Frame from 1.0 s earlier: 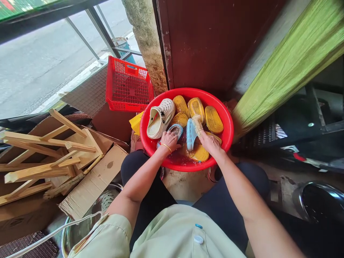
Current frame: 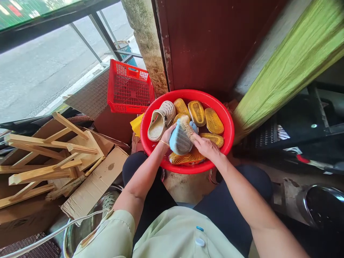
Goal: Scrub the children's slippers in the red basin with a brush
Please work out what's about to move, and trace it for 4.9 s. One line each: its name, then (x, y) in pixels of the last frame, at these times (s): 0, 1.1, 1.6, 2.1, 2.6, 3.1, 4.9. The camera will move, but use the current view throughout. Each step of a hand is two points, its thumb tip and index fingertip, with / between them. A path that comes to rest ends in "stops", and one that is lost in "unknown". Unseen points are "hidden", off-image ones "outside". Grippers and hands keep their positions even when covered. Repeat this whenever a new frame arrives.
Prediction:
scrub brush with blue handle: (189, 132) hidden (226, 117) (206, 121) (189, 124) (193, 139) (201, 132)
light blue child's slipper: (180, 139) (191, 128) (195, 127) (185, 131) (185, 137) (176, 134) (180, 133)
left hand: (176, 124)/(180, 125) (187, 134)/(190, 135) (189, 138)/(191, 145) (194, 145)/(189, 123) (186, 130)/(187, 131) (174, 126)/(182, 130) (176, 142)/(176, 131)

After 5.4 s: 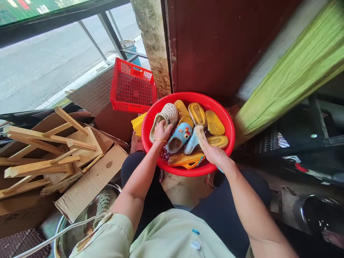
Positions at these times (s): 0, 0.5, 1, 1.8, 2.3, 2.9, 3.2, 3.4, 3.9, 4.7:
scrub brush with blue handle: (203, 140) (210, 130) (194, 133) (204, 125) (205, 128) (202, 131) (186, 138) (204, 123) (187, 125) (192, 143)
white clog: (165, 120) (177, 119) (178, 132) (183, 137) (179, 135) (179, 133) (179, 130) (183, 132) (177, 133) (180, 127)
left hand: (172, 127)/(170, 125) (177, 129)/(176, 132) (185, 137)/(184, 138) (189, 151)/(191, 149) (183, 147)/(189, 143) (187, 144)/(186, 144) (179, 127)/(181, 132) (177, 123)/(179, 127) (173, 123)/(175, 126) (175, 132)/(171, 122)
right hand: (205, 150)/(203, 140) (208, 140)/(210, 130) (197, 146)/(196, 135) (205, 139)/(205, 129) (205, 141)/(204, 131) (202, 141)/(202, 131) (191, 153)/(190, 141) (202, 139)/(202, 128) (195, 142)/(193, 131) (195, 152)/(192, 142)

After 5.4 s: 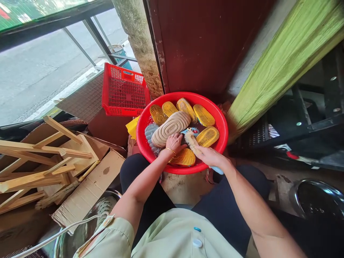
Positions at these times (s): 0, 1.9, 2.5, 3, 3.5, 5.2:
scrub brush with blue handle: (195, 146) (192, 124) (190, 123) (200, 118) (208, 116) (184, 148)
white clog: (171, 128) (153, 128) stops
yellow slipper with teal insole: (183, 157) (171, 128) (171, 131) (178, 134) (162, 116) (159, 120)
left hand: (186, 145)/(183, 138) (172, 126)/(178, 127) (170, 124)/(178, 125) (174, 124)/(179, 124) (156, 108)/(155, 108) unknown
right hand: (198, 152)/(195, 144) (194, 137)/(192, 128) (195, 138)/(193, 127) (200, 133)/(201, 123) (207, 128)/(210, 118) (192, 159)/(185, 150)

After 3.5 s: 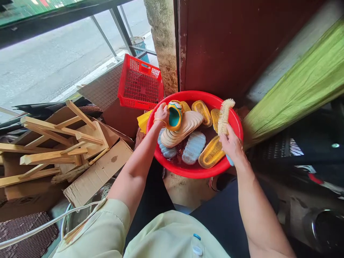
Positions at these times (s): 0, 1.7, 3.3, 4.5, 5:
scrub brush with blue handle: (224, 122) (193, 151) (213, 132) (199, 131) (210, 125)
light blue child's slipper: (193, 148) hidden (190, 113) (160, 115) (160, 115)
yellow slipper with blue insole: (212, 152) (212, 152) (212, 152) (189, 147) (188, 136)
right hand: (221, 134)/(225, 125) (200, 165)/(194, 153) (211, 140)/(213, 132) (203, 151)/(202, 138) (206, 140)/(207, 130)

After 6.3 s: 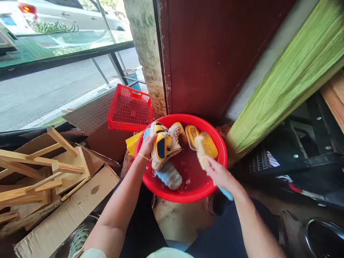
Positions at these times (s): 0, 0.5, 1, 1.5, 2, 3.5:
scrub brush with blue handle: (204, 156) (210, 167) (215, 155) (212, 156) (199, 169) (186, 144)
yellow slipper with blue insole: (161, 143) (151, 142) (150, 148) stops
yellow child's slipper: (210, 145) (210, 145) (207, 149) (198, 162) (185, 168) (174, 150)
left hand: (157, 132)/(161, 132) (153, 134)/(150, 131) (211, 153)/(207, 151) (193, 161)/(192, 151) (179, 175)/(177, 167) (170, 142)/(180, 143)
right hand: (206, 166)/(202, 157) (211, 170)/(208, 170) (218, 163)/(216, 156) (212, 165)/(210, 156) (202, 180)/(198, 170) (183, 150)/(183, 146)

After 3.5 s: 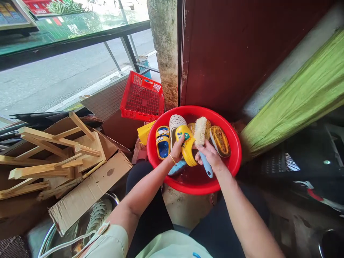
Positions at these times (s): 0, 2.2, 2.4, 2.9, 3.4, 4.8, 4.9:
scrub brush with blue handle: (202, 140) (213, 144) (224, 144) (232, 153) (232, 144) (212, 162) (209, 164)
yellow child's slipper: (188, 145) (175, 126) (172, 127) (174, 145) stops
yellow slipper with blue insole: (219, 140) (219, 140) (219, 140) (219, 140) (223, 149) (198, 144) (199, 144)
left hand: (185, 136)/(193, 138) (185, 135)/(175, 123) (183, 134)/(174, 123) (205, 152)/(206, 146) (217, 157)/(211, 144) (192, 138)/(199, 141) (194, 140)/(201, 143)
right hand: (198, 146)/(197, 141) (216, 161)/(215, 150) (224, 155)/(227, 144) (233, 164)/(229, 155) (235, 158)/(232, 145) unknown

